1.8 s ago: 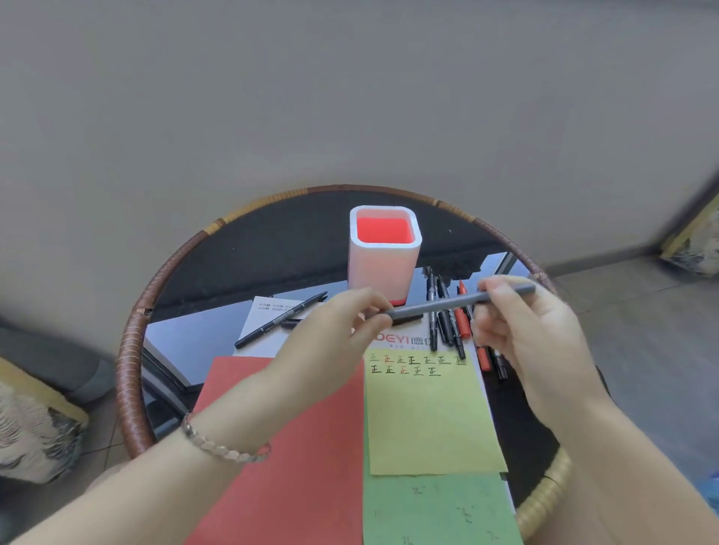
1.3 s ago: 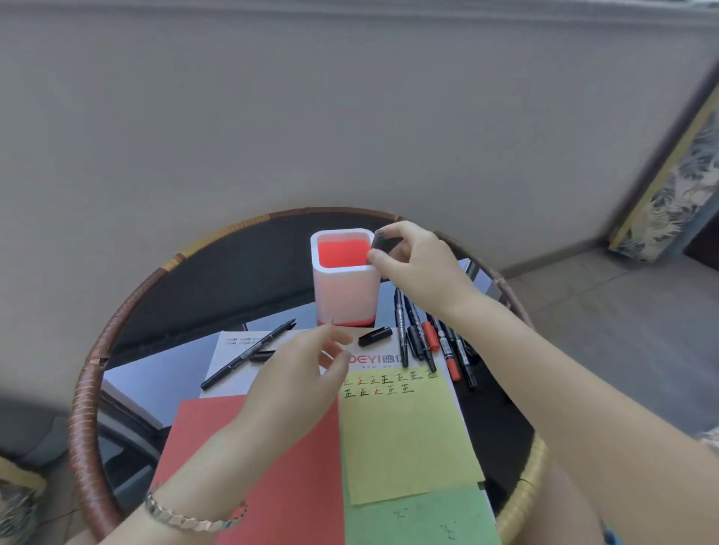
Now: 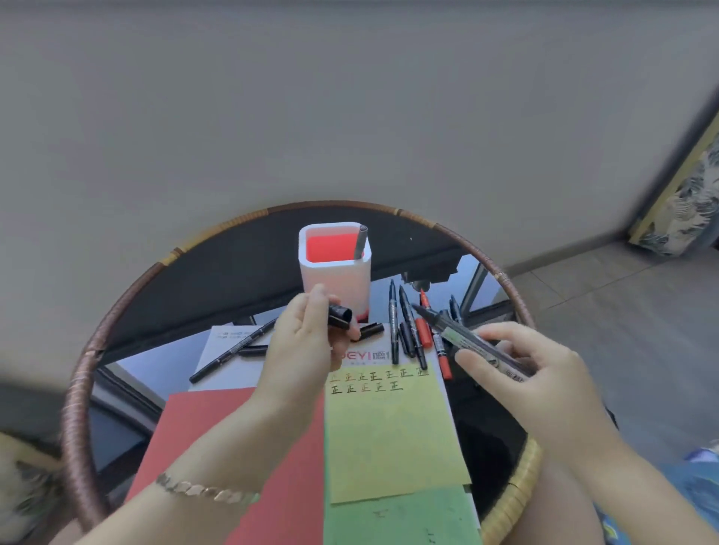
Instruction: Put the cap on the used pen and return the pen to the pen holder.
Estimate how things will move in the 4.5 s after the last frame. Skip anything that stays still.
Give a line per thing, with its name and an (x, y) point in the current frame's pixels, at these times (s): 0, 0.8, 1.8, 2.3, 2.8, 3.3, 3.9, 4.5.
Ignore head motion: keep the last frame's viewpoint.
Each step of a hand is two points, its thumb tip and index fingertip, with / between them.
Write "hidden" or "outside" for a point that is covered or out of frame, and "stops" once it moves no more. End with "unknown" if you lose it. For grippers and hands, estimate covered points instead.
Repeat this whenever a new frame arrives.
thick black marker with label: (472, 343) (391, 384) (434, 367) (633, 339) hidden hidden hidden hidden
thick black marker cap: (337, 316) (326, 369) (380, 345) (608, 316) hidden hidden hidden hidden
black pen: (456, 311) (456, 311) (456, 311) (456, 311) (516, 330) (427, 327) (395, 369) (406, 379)
black pen cap: hidden (441, 328) (441, 328) (456, 337) (392, 338) (316, 338) (314, 337) (345, 358)
left hand: (317, 286)/(341, 307) (312, 332)/(328, 366) (388, 316)/(378, 347) (460, 337)/(465, 301) (421, 270)/(424, 302) (303, 317)/(319, 318) (290, 320)/(298, 314) (339, 360)/(334, 341)
right hand: (451, 359)/(453, 352) (357, 405)/(360, 388) (418, 368)/(404, 380) (615, 331)/(615, 306) (505, 325)/(512, 309) (435, 336)/(418, 322) (378, 382)/(373, 369) (370, 393)/(361, 369)

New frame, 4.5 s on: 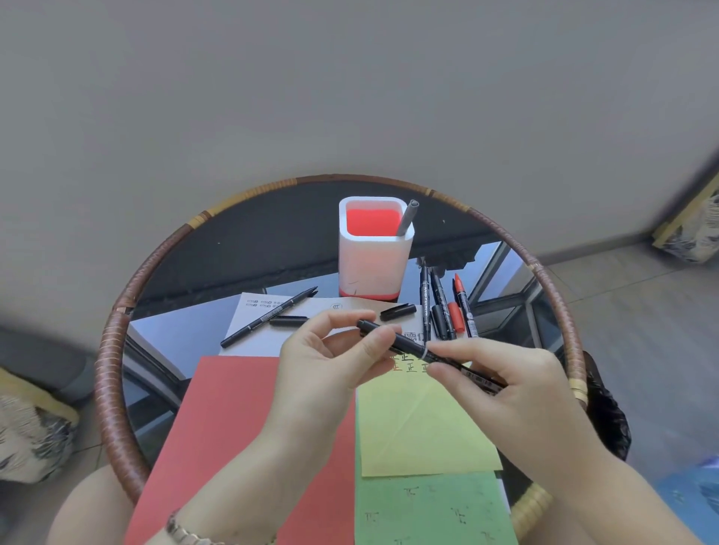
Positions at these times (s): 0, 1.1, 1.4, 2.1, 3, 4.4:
black pen: (447, 363) (351, 212) (362, 215) (385, 221) stops
black pen cap: (388, 336) (354, 199) (368, 199) (398, 201) stops
red marker pen: (465, 307) (463, 300) (490, 303) (519, 327) (423, 353) (354, 231)
red pen cap: (456, 317) (456, 317) (456, 317) (454, 287) (339, 322) (300, 219)
left hand: (394, 337)/(385, 317) (359, 200)/(360, 183) (400, 238)/(412, 202) (450, 259)/(460, 284) (339, 310)/(351, 314) (320, 212)/(315, 198)
right hand: (421, 374)/(412, 348) (467, 308)/(469, 289) (494, 319)/(491, 299) (530, 339)/(515, 321) (419, 366)/(411, 360) (419, 319)/(419, 273)

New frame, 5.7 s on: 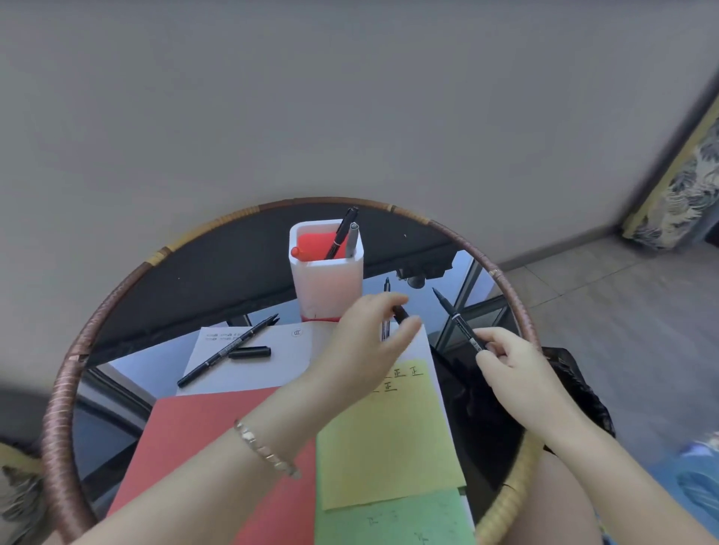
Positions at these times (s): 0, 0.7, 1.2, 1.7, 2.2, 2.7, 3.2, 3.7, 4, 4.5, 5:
black pen: (463, 325) (393, 356) (387, 380) (390, 392) (394, 398) (378, 368) (310, 243) (318, 249) stops
black pen cap: (400, 315) (267, 366) (278, 362) (309, 374) (325, 380) (321, 341) (291, 220) (307, 231) stops
black pen: (386, 303) (386, 303) (386, 303) (386, 303) (386, 303) (386, 303) (514, 316) (501, 340) (499, 341) (391, 371) (350, 387)
black pen cap: (352, 333) (352, 333) (352, 333) (352, 333) (352, 333) (352, 333) (352, 333) (370, 329) (369, 327) (293, 345) (272, 372)
left hand: (412, 307)/(413, 290) (268, 348)/(281, 350) (276, 356)/(290, 354) (315, 366)/(310, 361) (335, 374)/(334, 371) (326, 334)/(330, 323) (300, 220)/(296, 200) (360, 339)/(374, 322) (347, 347)/(363, 329) (287, 349)/(298, 339) (269, 367)/(280, 359)
right hand: (478, 346)/(460, 327) (387, 365)/(392, 358) (378, 395)/(380, 382) (373, 407)/(375, 397) (369, 403)/(358, 387) (357, 371)/(338, 363) (490, 348)/(486, 330) (511, 356)/(486, 334) (504, 363)/(484, 344) (397, 384)/(385, 363) (368, 397)/(350, 394)

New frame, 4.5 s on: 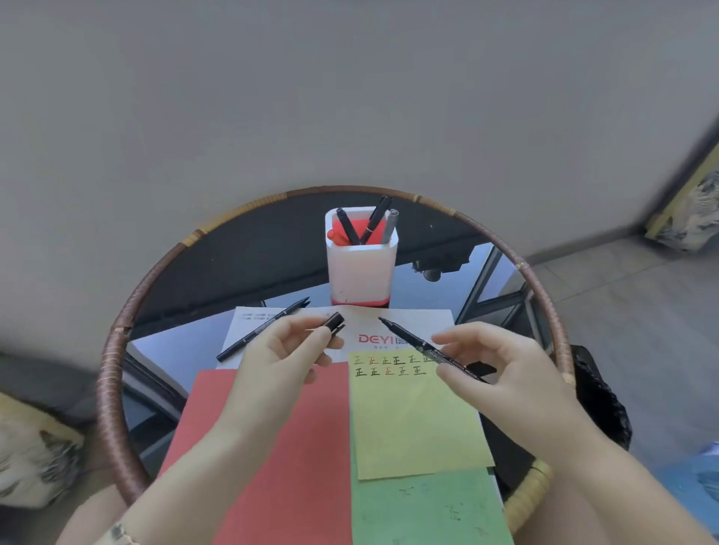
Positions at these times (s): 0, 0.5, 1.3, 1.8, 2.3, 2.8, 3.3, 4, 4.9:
black pen: (431, 352) (391, 365) (405, 389) (409, 353) (356, 222) (363, 241) stops
black pen cap: (331, 325) (313, 349) (358, 379) (371, 345) (362, 190) (363, 234) stops
black pen: (262, 329) (262, 329) (262, 329) (262, 329) (256, 322) (198, 332) (228, 341) (340, 364) (347, 369)
black pen cap: (283, 332) (283, 332) (283, 332) (283, 332) (283, 332) (283, 332) (324, 303) (432, 303) (398, 331)
left hand: (326, 328)/(337, 319) (311, 344)/(321, 337) (367, 381)/(377, 376) (334, 328)/(331, 305) (236, 320)/(248, 303) (198, 343)/(205, 337) (230, 350)/(237, 348) (339, 376)/(352, 365) (356, 376)/(358, 337)
right hand: (433, 365)/(425, 344) (406, 377)/(392, 371) (379, 394)/(379, 344) (395, 349)/(375, 358) (357, 207)/(344, 157) (293, 318)/(283, 302) (319, 310)/(300, 269) (431, 302)/(445, 280) (396, 331)/(410, 318)

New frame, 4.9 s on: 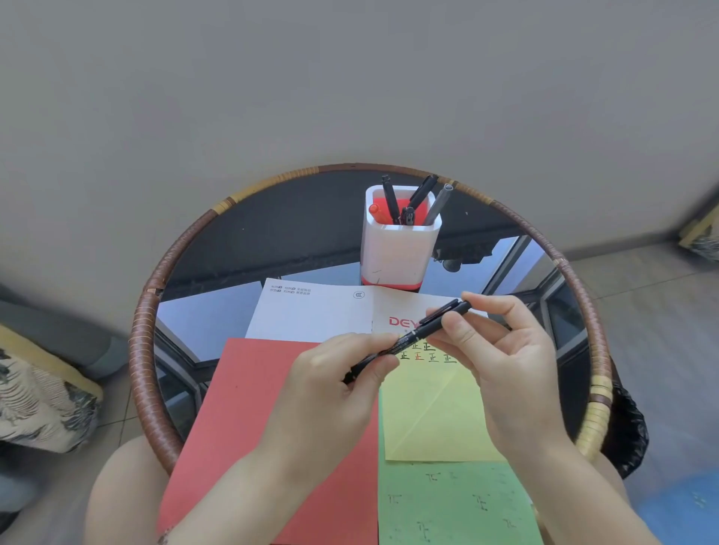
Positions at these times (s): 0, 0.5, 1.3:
black pen: (390, 349) (398, 316) (428, 181)
black pen cap: (443, 316) (447, 289) (433, 176)
left hand: (398, 358)/(403, 319) (400, 327)/(416, 325) (395, 219)/(376, 182)
right hand: (441, 316)/(460, 304) (445, 291)/(462, 276) (426, 184)/(428, 170)

